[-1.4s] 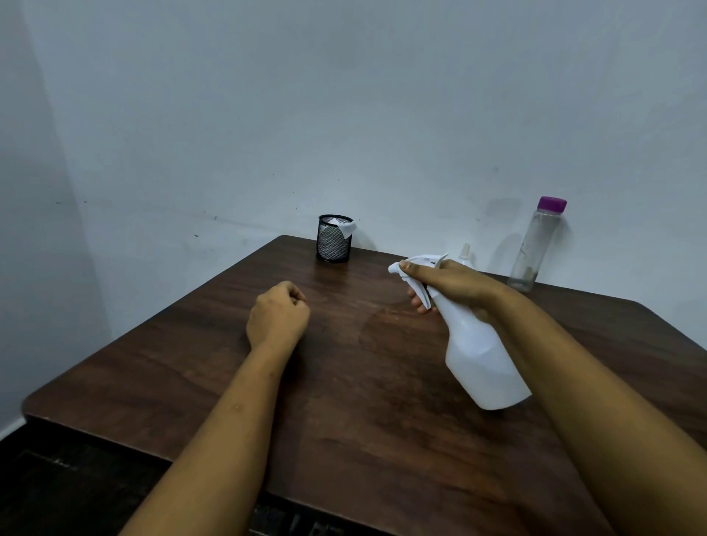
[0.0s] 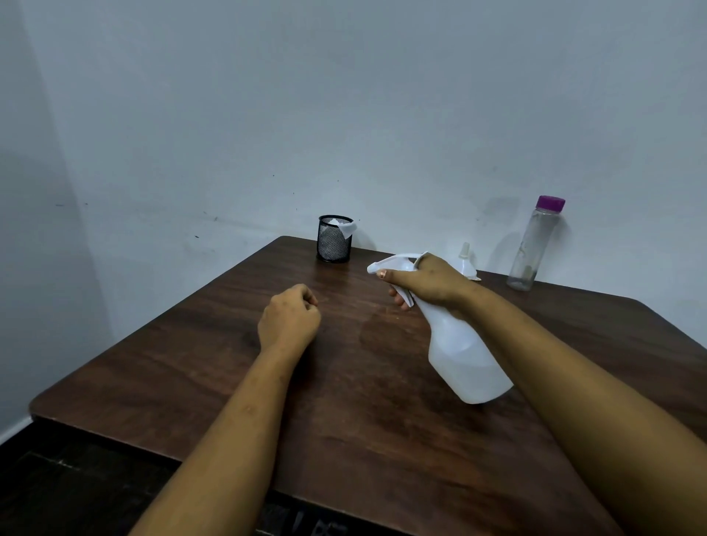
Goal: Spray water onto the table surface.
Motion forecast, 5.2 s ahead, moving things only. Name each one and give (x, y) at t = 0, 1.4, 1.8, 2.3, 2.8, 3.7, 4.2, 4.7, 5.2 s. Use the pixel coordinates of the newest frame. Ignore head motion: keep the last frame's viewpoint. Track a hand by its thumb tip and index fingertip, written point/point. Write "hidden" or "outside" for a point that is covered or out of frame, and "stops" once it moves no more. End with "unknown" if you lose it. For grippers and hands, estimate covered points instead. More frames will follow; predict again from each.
white plastic spray bottle: (455, 340) (458, 357) (455, 357) (449, 358) (450, 357) (433, 329) (435, 332) (436, 331) (460, 330)
left hand: (307, 305)/(316, 304) (310, 308)/(321, 307) (310, 308)/(323, 306) (310, 310)/(323, 307) (310, 310)/(324, 308) (375, 235)/(389, 231) (419, 210)/(412, 240) (358, 192)/(364, 252) (310, 279)/(304, 304)
right hand: (377, 270)/(375, 271) (367, 290)/(373, 309) (361, 276)/(364, 295) (350, 291)/(358, 303) (355, 284)/(362, 301) (426, 224)/(399, 236) (435, 230)/(401, 249) (432, 226)/(401, 249) (393, 241)/(392, 273)

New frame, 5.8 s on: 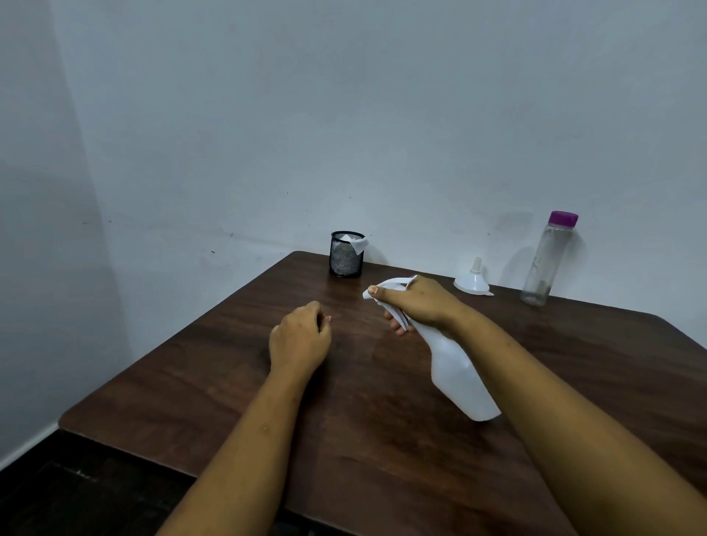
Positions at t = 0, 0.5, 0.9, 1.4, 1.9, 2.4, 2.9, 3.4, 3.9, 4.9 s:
white plastic spray bottle: (451, 361) (447, 359) (448, 359) (462, 354) (453, 361) (450, 370) (448, 371) (453, 365) (455, 365) (413, 256)
left hand: (325, 312)/(319, 321) (333, 314)/(326, 324) (338, 314)/(329, 323) (337, 315)/(329, 324) (338, 314)/(330, 324) (335, 315)/(327, 325) (336, 316)/(329, 326) (342, 319)/(334, 329) (341, 301)/(348, 304) (355, 220)/(359, 215)
right hand: (369, 284)/(371, 295) (369, 281)/(372, 299) (372, 278)/(368, 294) (391, 265)/(382, 280) (377, 270)/(373, 297) (361, 292)/(378, 319) (355, 294)/(368, 324) (374, 270)/(372, 297) (379, 264)/(378, 301) (400, 170)/(367, 211)

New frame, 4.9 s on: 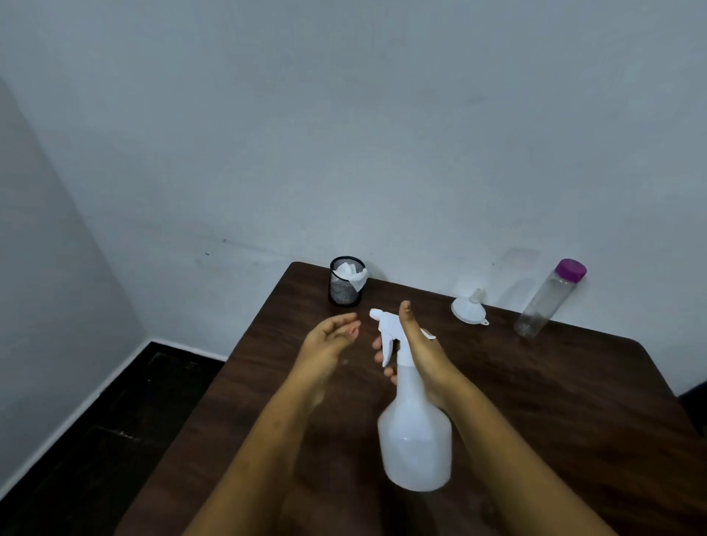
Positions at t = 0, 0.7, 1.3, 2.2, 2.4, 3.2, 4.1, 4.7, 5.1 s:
white plastic spray bottle: (413, 413) (419, 472) (410, 460) (410, 448) (409, 444) (402, 444) (399, 439) (394, 445) (392, 442)
left hand: (357, 332)/(360, 319) (318, 388)/(315, 375) (324, 387)/(322, 375) (318, 381)/(317, 369) (317, 380)/(316, 369) (330, 371)/(320, 341) (337, 372)/(322, 335) (333, 377)/(313, 341) (330, 376)/(311, 340)
right hand: (405, 300)/(369, 330) (395, 365)/(384, 393) (389, 361)/(383, 388) (375, 354)/(375, 384) (377, 354)/(376, 383) (365, 352)/(366, 374) (364, 372)/(362, 355) (358, 370)/(369, 372) (355, 367)/(369, 367)

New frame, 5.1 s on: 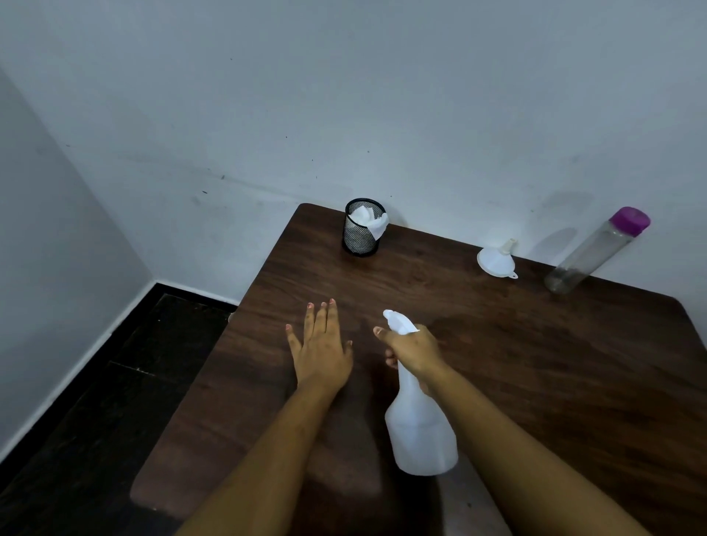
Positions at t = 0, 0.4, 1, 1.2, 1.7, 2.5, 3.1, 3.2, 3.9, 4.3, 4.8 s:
white plastic spray bottle: (415, 404) (415, 404) (413, 404) (414, 401) (412, 390) (409, 395) (414, 393) (416, 391) (413, 392) (413, 388) (418, 393)
right hand: (377, 326)/(390, 324) (372, 328)/(385, 326) (369, 324)/(384, 333) (369, 321)/(383, 323) (373, 315)/(387, 318) (364, 323)/(372, 316) (370, 316)/(381, 309) (372, 317)/(387, 317) (373, 316)/(385, 312) (377, 313)/(392, 313) (376, 322)/(391, 323)

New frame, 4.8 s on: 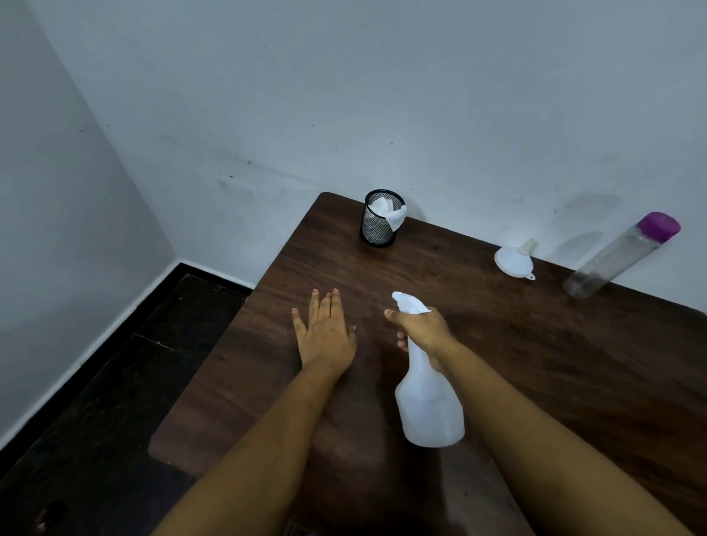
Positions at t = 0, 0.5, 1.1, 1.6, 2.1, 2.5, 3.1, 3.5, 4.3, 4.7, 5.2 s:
left hand: (352, 320)/(331, 284) (355, 321)/(333, 285) (355, 318)/(334, 283) (358, 320)/(338, 286) (362, 328)/(342, 293) (357, 323)/(335, 289) (358, 311)/(337, 279) (365, 307)/(346, 275) (360, 307)/(342, 277) (359, 311)/(340, 279) (363, 313)/(345, 282)

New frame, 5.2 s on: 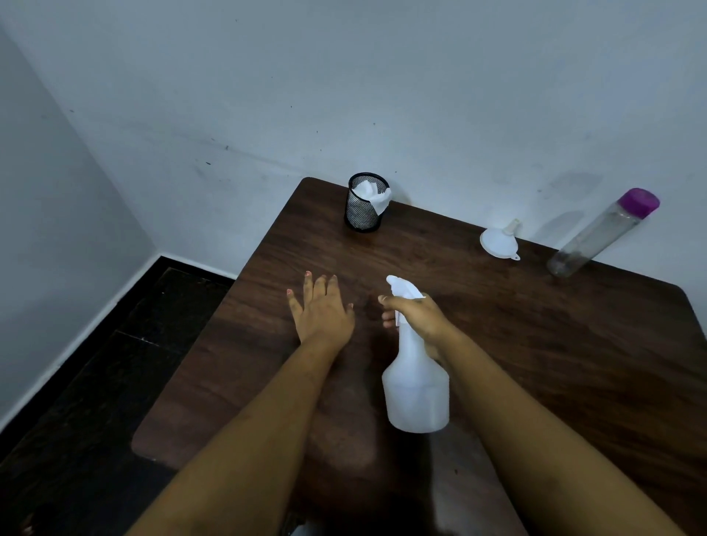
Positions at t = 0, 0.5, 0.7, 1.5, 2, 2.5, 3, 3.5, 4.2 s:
white plastic spray bottle: (414, 365) (414, 369) (417, 374) (416, 383) (421, 392) stops
right hand: (382, 297)/(386, 297) (381, 301)/(382, 307) (385, 307)/(388, 302) (380, 310)/(382, 328) (385, 315)/(384, 333) (392, 313)/(390, 328) (391, 313)/(387, 334) (389, 310)/(384, 331) (389, 307)/(385, 312)

